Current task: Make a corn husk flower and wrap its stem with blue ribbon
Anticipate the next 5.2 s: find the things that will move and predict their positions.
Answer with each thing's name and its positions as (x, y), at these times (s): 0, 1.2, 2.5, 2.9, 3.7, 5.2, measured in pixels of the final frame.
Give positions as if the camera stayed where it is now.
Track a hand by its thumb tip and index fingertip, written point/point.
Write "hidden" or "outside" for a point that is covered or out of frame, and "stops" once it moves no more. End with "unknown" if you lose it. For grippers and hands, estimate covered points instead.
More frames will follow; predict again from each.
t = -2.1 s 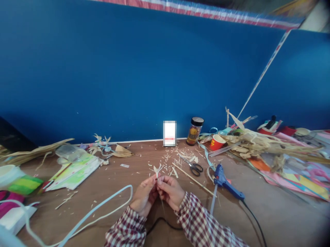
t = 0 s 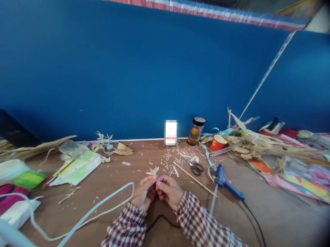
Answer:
corn husk flower on thin stem: (154, 172) (160, 161) (160, 162) (161, 162) (157, 160) (162, 164)
right hand: (157, 183)/(158, 184) (161, 171)/(161, 173) (160, 174)/(161, 177) (161, 173)/(161, 176) (173, 166)/(173, 168) (168, 168)/(168, 172)

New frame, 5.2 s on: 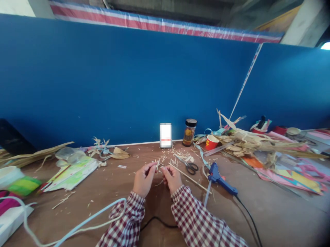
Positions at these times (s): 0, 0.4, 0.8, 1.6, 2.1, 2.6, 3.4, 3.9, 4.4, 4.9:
left hand: (155, 166)/(156, 162) (162, 171)/(162, 169) (158, 169)/(159, 169) (159, 170)/(159, 170) (161, 171)/(161, 172) (159, 168)/(159, 171) (159, 168)/(159, 165) (154, 165)/(157, 161) (145, 166)/(147, 163) (151, 165)/(151, 164)
right hand: (162, 167)/(163, 172) (161, 168)/(162, 173) (161, 169)/(159, 168) (164, 167)/(163, 169) (169, 162)/(169, 168) (164, 168)/(162, 168) (162, 169)/(159, 169) (168, 162)/(166, 162) (183, 155)/(182, 158) (175, 212)/(175, 219)

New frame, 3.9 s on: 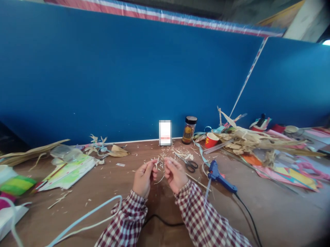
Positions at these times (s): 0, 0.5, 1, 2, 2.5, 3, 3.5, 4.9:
blue hot glue gun: (217, 175) (217, 175) (217, 175) (239, 183) (253, 176) (246, 174) (241, 173) (242, 173)
light blue ribbon: (201, 152) (201, 152) (201, 152) (201, 152) (201, 152) (201, 152) (201, 152) (194, 155)
left hand: (153, 164)/(156, 160) (144, 164)/(146, 162) (150, 163)/(150, 163) (150, 164)/(150, 165) (151, 164)/(151, 166) (151, 164)/(151, 166) (150, 163)/(150, 165) (148, 163)/(148, 165)
right hand: (167, 161)/(165, 160) (184, 154)/(182, 156) (176, 212)/(175, 218) (252, 192)/(248, 187) (262, 189)/(257, 179) unknown

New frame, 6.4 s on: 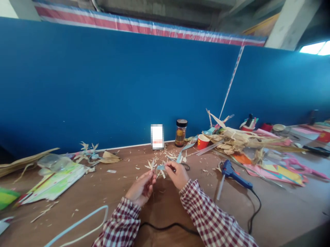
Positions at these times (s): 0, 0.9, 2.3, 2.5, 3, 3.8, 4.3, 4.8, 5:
corn husk flower on thin stem: (152, 166) (156, 170) (154, 170) (154, 170) (154, 171) (156, 171) stops
left hand: (153, 173)/(153, 170) (157, 178)/(156, 174) stops
right hand: (166, 166)/(164, 168) (162, 171)/(162, 174) (160, 173)/(158, 176) stops

